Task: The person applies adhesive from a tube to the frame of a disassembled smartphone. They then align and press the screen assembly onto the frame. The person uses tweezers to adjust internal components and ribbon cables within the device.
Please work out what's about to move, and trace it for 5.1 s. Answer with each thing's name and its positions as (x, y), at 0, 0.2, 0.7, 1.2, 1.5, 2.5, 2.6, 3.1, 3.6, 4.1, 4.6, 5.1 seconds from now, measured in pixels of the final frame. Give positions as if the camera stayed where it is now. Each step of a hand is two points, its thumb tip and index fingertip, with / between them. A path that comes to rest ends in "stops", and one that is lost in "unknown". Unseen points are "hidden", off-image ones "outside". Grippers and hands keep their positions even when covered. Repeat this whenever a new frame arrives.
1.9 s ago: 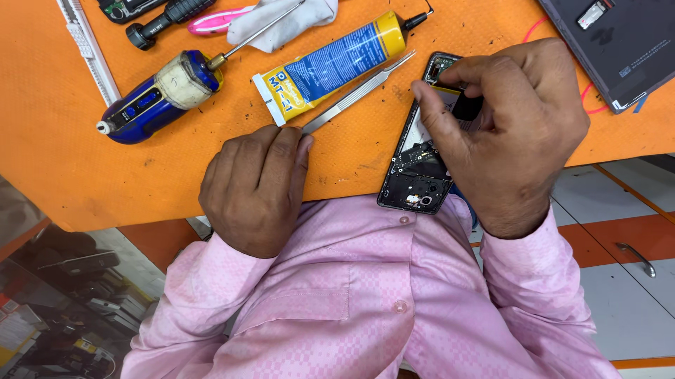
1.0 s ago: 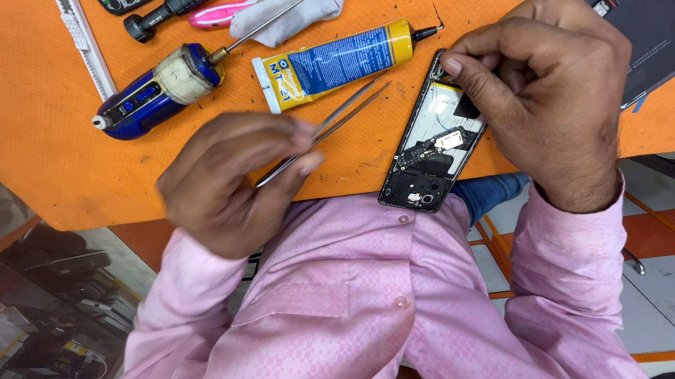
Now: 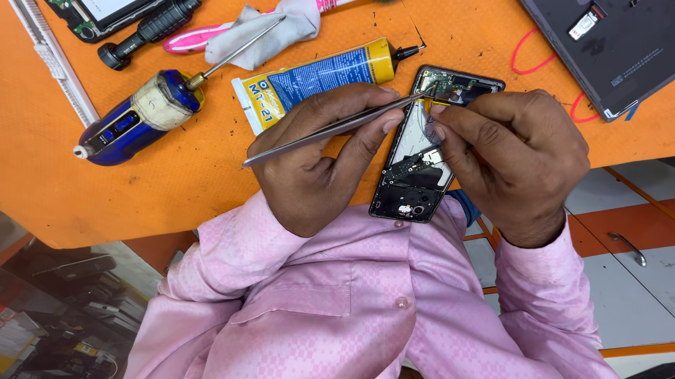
metal tweezers: (332, 128) (339, 125) (325, 127) (335, 122) (334, 122) (334, 124) (334, 124) (342, 129) (347, 126) (348, 129) stops
left hand: (392, 121)/(378, 102) (395, 116)/(385, 97) (388, 123)/(370, 98) (390, 121)/(379, 96) (389, 121)/(381, 97) (392, 122)/(380, 103) (393, 119)/(380, 104) (396, 115)/(385, 100) (402, 110)/(390, 96) stops
right hand: (441, 120)/(450, 112) (449, 117)/(457, 107) (455, 98)/(460, 79) (462, 101)/(462, 86) (461, 104)/(459, 87) (464, 111)/(458, 89) (474, 111)/(466, 90) (455, 107)/(449, 98) (436, 116)/(436, 88) stops

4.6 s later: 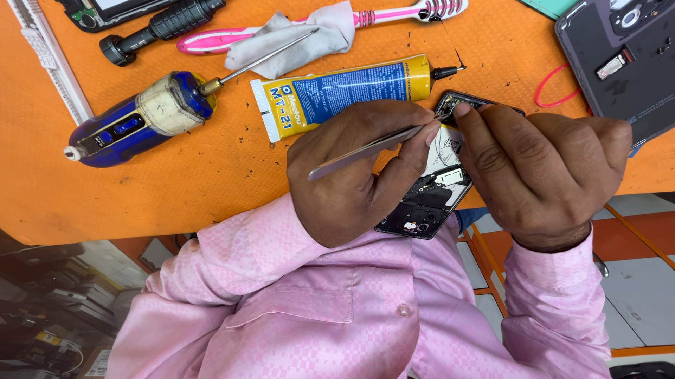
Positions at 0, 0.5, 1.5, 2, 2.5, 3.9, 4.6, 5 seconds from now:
metal tweezers: (373, 147) (374, 147) (377, 148) (381, 148) (399, 183) (409, 195) (412, 196) (388, 179)
left hand: (431, 131)/(421, 115) (430, 130)/(420, 112) (433, 133)/(423, 115) (435, 133)/(424, 114) (439, 142)/(430, 129) (443, 151)/(443, 123) (441, 153)/(444, 126) (434, 139)/(428, 123)
right hand: (461, 134)/(465, 105) (459, 133)/(466, 105) (460, 132)/(468, 101) (461, 131)/(471, 97) (470, 127)/(466, 106) (467, 125)/(461, 109) (479, 128)/(464, 111) (488, 123)/(470, 110)

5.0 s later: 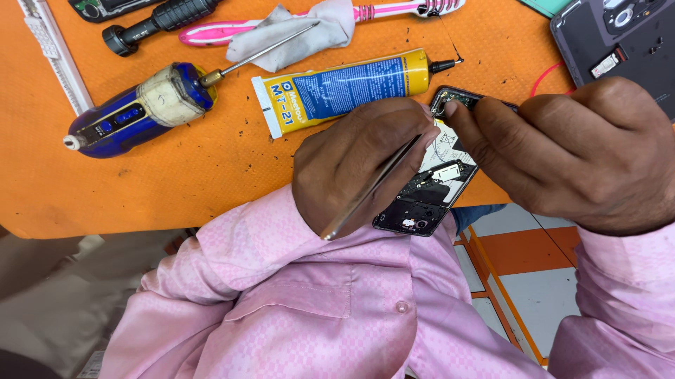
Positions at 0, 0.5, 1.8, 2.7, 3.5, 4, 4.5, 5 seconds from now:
metal tweezers: (384, 174) (381, 170) (379, 169) (386, 178) (385, 179) (367, 196) (351, 224) (376, 192)
left hand: (428, 134)/(422, 117) (427, 135)/(420, 117) (427, 136)/(420, 118) (424, 142)/(422, 119) (421, 143)/(420, 120) (415, 142)/(415, 127) (368, 181)/(379, 163) (398, 181)/(409, 161)
right hand: (483, 118)/(464, 105) (467, 130)/(450, 114) (477, 127)/(450, 107) (478, 124)/(448, 105) (479, 128)/(455, 105) (503, 127)/(483, 116) (542, 175)/(552, 163) (522, 181)/(538, 168)

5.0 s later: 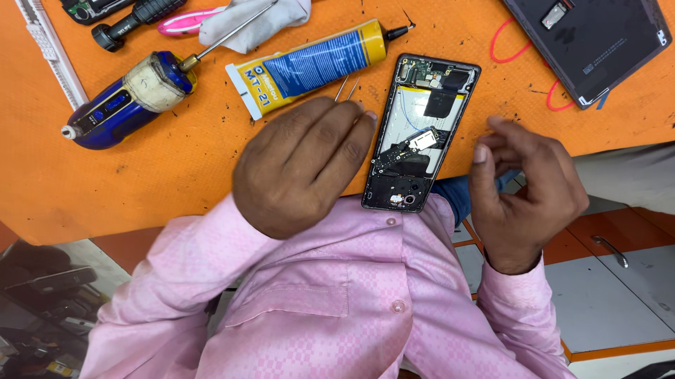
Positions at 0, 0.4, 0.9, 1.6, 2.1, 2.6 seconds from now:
opened black smartphone: (420, 133) (418, 133) (408, 141) (448, 167) (477, 187) (472, 150)
left hand: (357, 141)/(362, 116) (377, 177)/(364, 138) (375, 173)/(370, 135) (420, 184)/(425, 156) (437, 218)/(442, 179) (417, 178)/(466, 139)
right hand: (486, 142)/(498, 127) (449, 191)/(456, 182) (437, 188)/(428, 164) (468, 200)/(494, 144) (502, 205)/(502, 130) (487, 159)/(457, 93)

